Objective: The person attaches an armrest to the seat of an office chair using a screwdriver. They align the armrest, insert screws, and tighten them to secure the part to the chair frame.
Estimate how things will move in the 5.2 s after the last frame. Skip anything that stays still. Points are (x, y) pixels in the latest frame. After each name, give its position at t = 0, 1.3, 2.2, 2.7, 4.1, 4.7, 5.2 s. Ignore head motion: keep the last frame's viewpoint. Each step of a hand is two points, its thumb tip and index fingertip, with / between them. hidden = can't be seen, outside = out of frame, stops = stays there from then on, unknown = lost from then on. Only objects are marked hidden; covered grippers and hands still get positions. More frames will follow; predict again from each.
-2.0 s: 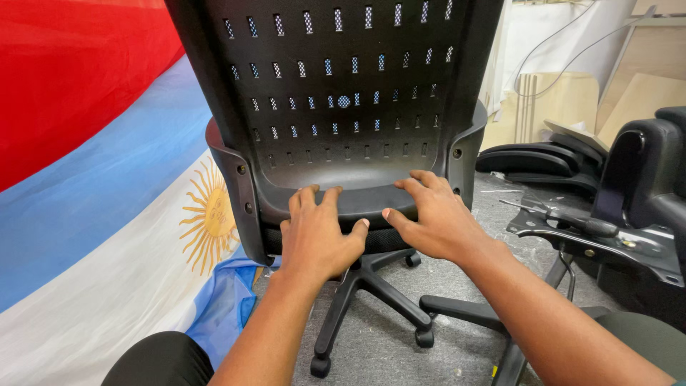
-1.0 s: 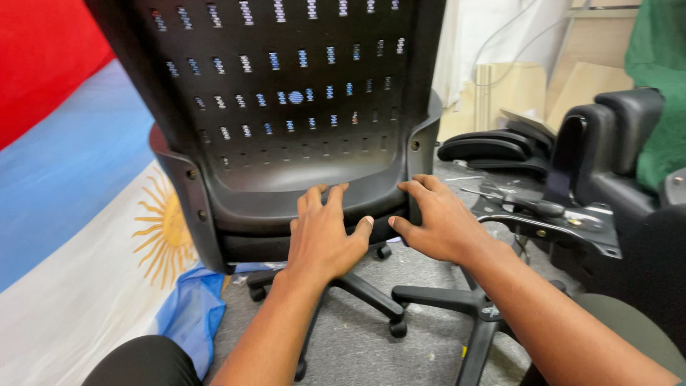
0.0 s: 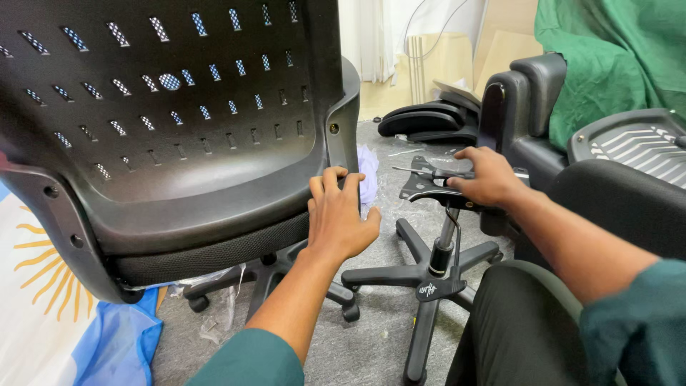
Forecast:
black office chair with armrests: (188, 148) (193, 146) (220, 143) (231, 139) (244, 139) stops
black-handled screwdriver: (444, 174) (423, 157) (345, 191) (306, 194) (219, 225) (200, 228) (191, 224)
left hand: (375, 213)/(359, 178) (366, 215)/(357, 182) (143, 230)/(109, 204) (152, 217)/(80, 217) (179, 194)/(174, 190) stops
right hand: (451, 183)/(459, 156) (438, 158)/(429, 164) (364, 205)/(359, 201) (332, 208)/(327, 203) (276, 221)/(265, 228) (267, 215)/(253, 252) (245, 215)/(239, 232)

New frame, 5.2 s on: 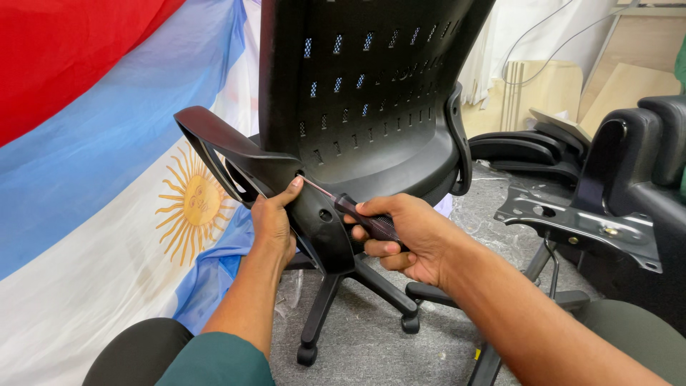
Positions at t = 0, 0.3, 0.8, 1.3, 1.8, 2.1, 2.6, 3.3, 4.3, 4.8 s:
right hand: (364, 208)/(357, 222) (359, 222)/(351, 191) (381, 205)/(366, 209) (369, 230)/(355, 194) (360, 206)/(350, 215) (361, 219)/(357, 202) (364, 198)/(348, 204) (382, 195)/(366, 200) (364, 217)/(360, 210) (374, 196)/(362, 195)

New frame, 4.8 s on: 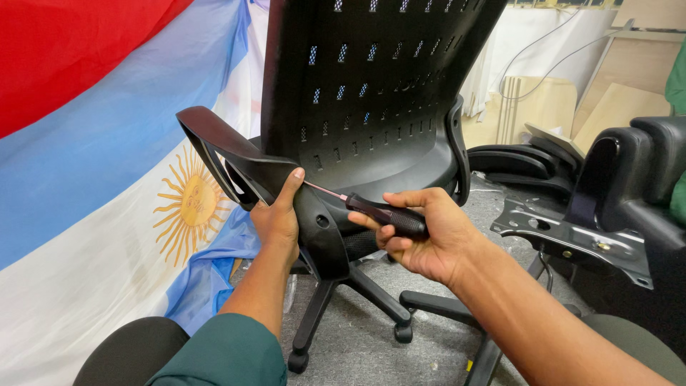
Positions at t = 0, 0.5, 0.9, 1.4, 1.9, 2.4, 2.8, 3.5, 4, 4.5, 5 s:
black-handled screwdriver: (359, 204) (345, 201) (354, 209) (352, 203) (354, 208) (352, 218) (352, 207) (352, 207) (355, 210) (356, 216) (357, 216)
right hand: (377, 201)/(365, 200) (366, 228)/(356, 196) (371, 204)/(354, 203) (376, 206)/(370, 204) (374, 219)/(369, 197) (367, 228)/(356, 226) (363, 231)/(357, 193) (383, 236)/(358, 204) (375, 223)/(359, 203) (374, 229)/(365, 220) (377, 222)/(363, 222)

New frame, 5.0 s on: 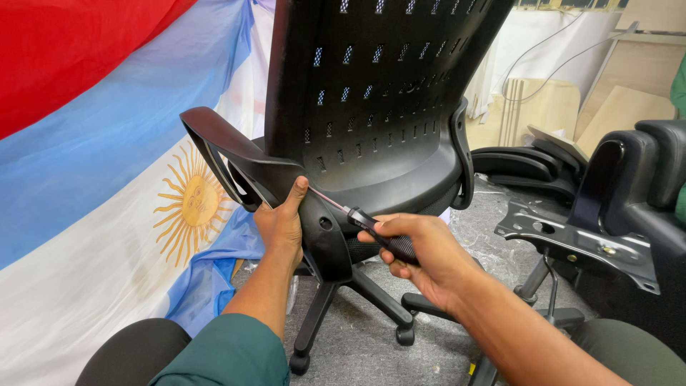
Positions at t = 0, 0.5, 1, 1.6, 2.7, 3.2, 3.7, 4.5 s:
right hand: (380, 225)/(366, 225) (362, 224)/(352, 231) (376, 222)/(363, 206) (369, 246)/(355, 203) (376, 227)/(365, 211) (378, 214)/(362, 213) (376, 227)/(366, 207) (386, 217)/(368, 219)

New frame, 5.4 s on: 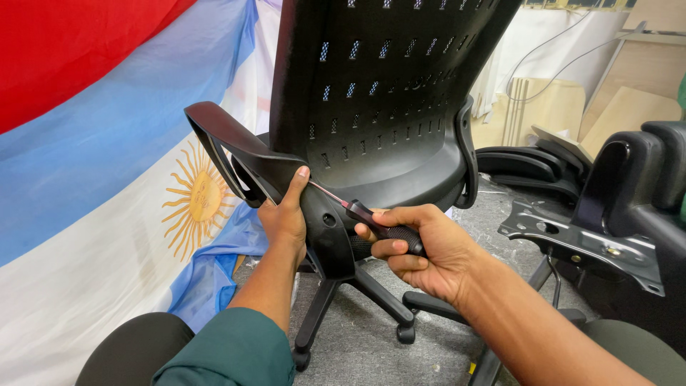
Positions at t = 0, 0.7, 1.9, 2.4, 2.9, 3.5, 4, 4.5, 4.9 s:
right hand: (379, 215)/(369, 219) (386, 212)/(375, 216) (385, 221)/(370, 215) (370, 233)/(364, 205) (387, 219)/(366, 218) (381, 224)/(371, 203) (383, 227)/(377, 207) (382, 206)/(366, 212) (377, 226)/(367, 200)

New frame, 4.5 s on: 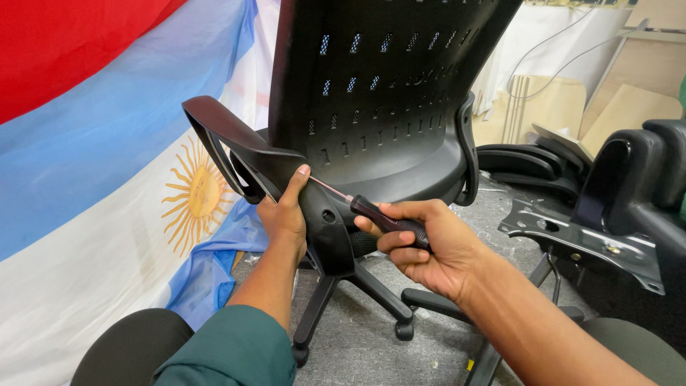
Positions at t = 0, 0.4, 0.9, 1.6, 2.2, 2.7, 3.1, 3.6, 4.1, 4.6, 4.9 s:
black-handled screwdriver: (363, 207) (361, 210) (356, 208) (357, 212) (360, 211) (361, 210) (360, 210) (362, 210) (355, 220) (357, 213) (358, 212)
right hand: (381, 204)/(366, 210) (377, 224)/(366, 198) (378, 228)/(363, 195) (368, 242)/(365, 212) (368, 231)/(364, 205) (383, 207)/(369, 215) (370, 235)/(362, 205) (378, 234)/(372, 214) (373, 221)/(359, 229) (379, 220)/(366, 209) (372, 220)/(359, 208)

